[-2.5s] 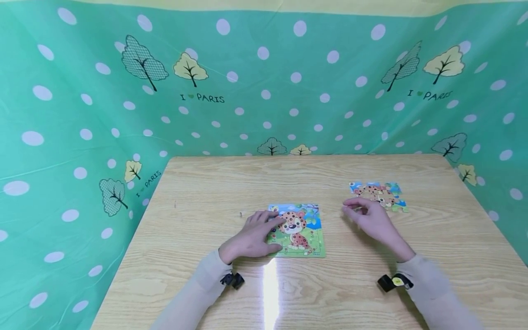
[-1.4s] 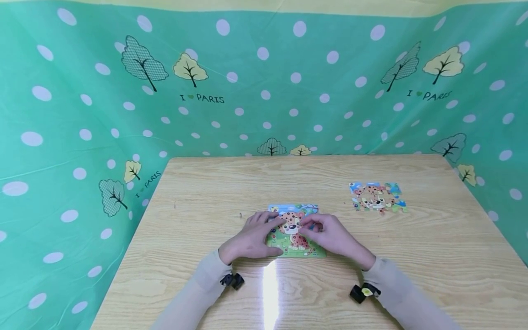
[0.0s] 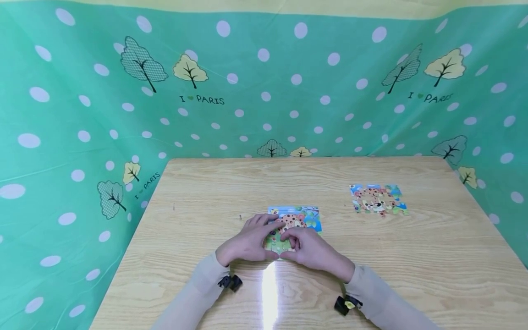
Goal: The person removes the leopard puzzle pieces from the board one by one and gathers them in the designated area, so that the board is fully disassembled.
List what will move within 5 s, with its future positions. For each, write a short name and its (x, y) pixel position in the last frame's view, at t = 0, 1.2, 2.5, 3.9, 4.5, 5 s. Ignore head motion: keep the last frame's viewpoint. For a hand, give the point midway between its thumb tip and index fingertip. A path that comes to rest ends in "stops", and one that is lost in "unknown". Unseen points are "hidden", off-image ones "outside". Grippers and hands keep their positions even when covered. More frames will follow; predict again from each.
green grass corner puzzle piece: (280, 247) (281, 245) (281, 245) (298, 236) (310, 231) (318, 230)
right hand: (278, 252) (279, 252) (281, 246) (300, 231) (313, 227) (321, 225)

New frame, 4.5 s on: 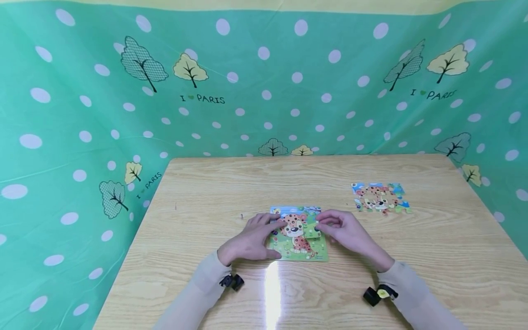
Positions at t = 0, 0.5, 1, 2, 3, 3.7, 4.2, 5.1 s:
green grass corner puzzle piece: (311, 230) (319, 229) (331, 228) (354, 227) (370, 226) stops
right hand: (314, 226) (323, 224) (334, 223) (356, 220) (374, 222) (372, 219) (358, 218) (332, 224)

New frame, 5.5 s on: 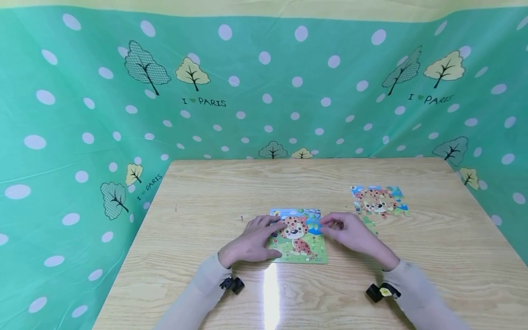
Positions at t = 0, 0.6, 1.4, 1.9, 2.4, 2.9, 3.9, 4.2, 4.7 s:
right hand: (318, 231) (302, 237) (290, 252) (289, 253) (289, 252) (290, 252) (297, 253) (298, 252) (300, 248)

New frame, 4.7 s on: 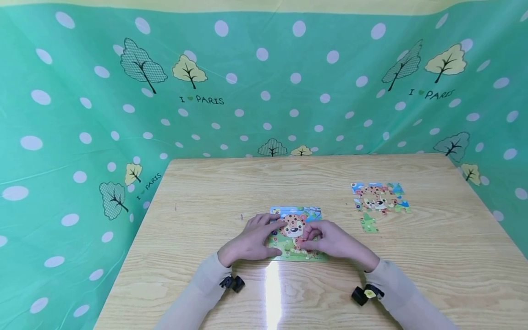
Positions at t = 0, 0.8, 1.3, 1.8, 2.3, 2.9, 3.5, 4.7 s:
leopard body puzzle piece: (301, 244) (300, 244) (302, 246) (306, 247) (306, 245) (313, 241) (357, 220) (392, 221)
right hand: (300, 247) (301, 244) (303, 246) (307, 242) (306, 242) (314, 236) (361, 213) (398, 214)

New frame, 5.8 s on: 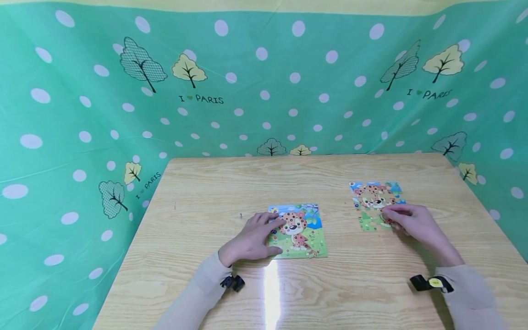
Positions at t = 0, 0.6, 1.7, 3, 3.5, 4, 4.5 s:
green puzzle piece with leopard tail: (317, 245) (317, 245) (317, 245) (316, 243) (318, 240) (332, 229) (349, 223)
right hand: (382, 211) (353, 221) (316, 247) (317, 248) (322, 242) (337, 230) (355, 222)

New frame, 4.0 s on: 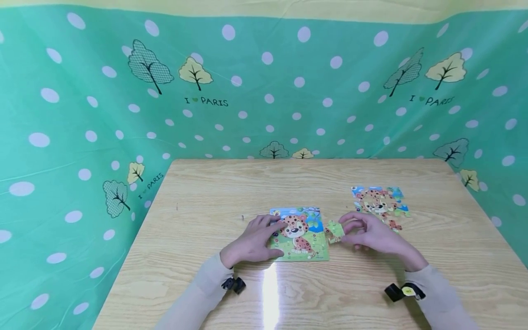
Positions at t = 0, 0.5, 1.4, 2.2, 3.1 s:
green puzzle piece with leopard tail: (335, 232) (352, 226) (386, 216) (398, 216) hidden
right hand: (339, 234) (357, 225) (391, 211) (402, 214) unknown

